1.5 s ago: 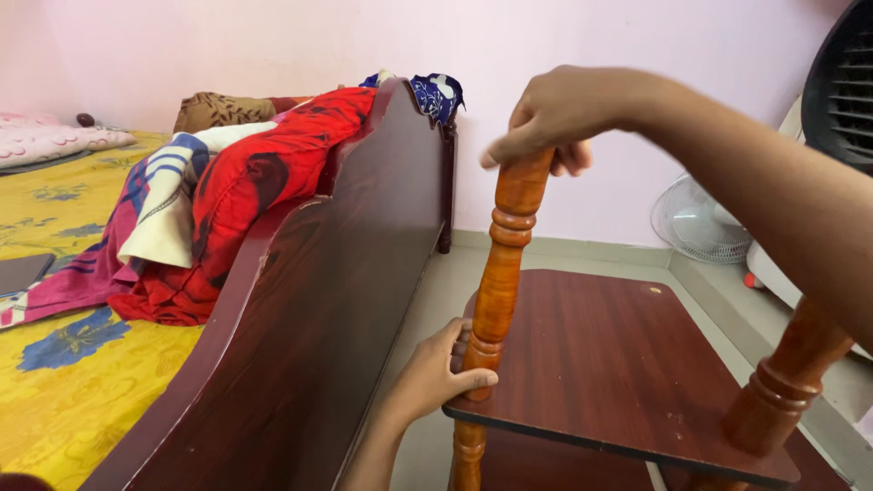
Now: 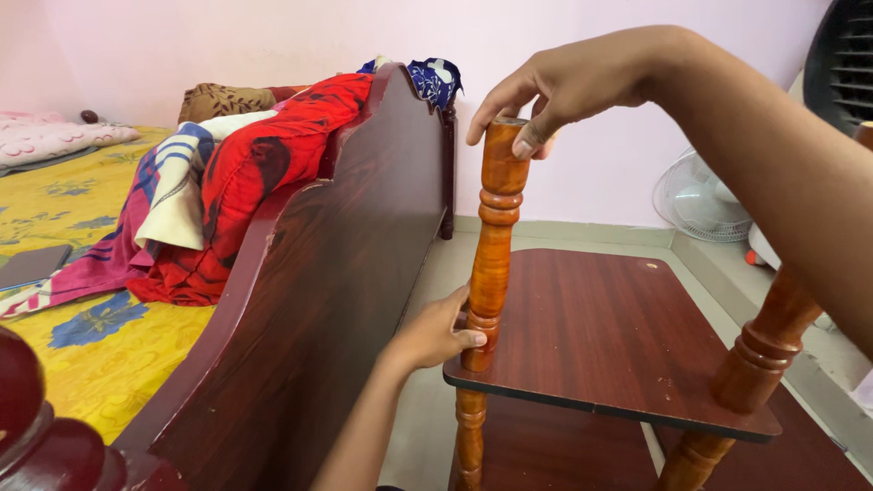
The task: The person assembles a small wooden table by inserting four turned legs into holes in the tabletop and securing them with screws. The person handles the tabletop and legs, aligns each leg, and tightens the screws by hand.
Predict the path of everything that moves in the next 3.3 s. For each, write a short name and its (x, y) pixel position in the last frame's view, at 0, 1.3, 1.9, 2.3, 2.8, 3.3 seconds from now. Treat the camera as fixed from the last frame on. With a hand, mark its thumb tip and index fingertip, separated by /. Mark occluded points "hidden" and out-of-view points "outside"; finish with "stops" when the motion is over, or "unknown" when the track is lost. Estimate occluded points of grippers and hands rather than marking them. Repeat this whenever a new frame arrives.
left hand: (494, 336)/(486, 274) (499, 316)/(508, 307) (477, 322)/(487, 311) (505, 342)/(510, 332) (499, 333)/(495, 312) (504, 338)/(487, 309)
right hand: (508, 167)/(464, 152) (475, 245)/(472, 242) (465, 241)/(464, 238) (489, 254)/(496, 249) (463, 239)/(473, 245) (457, 264)/(464, 258)

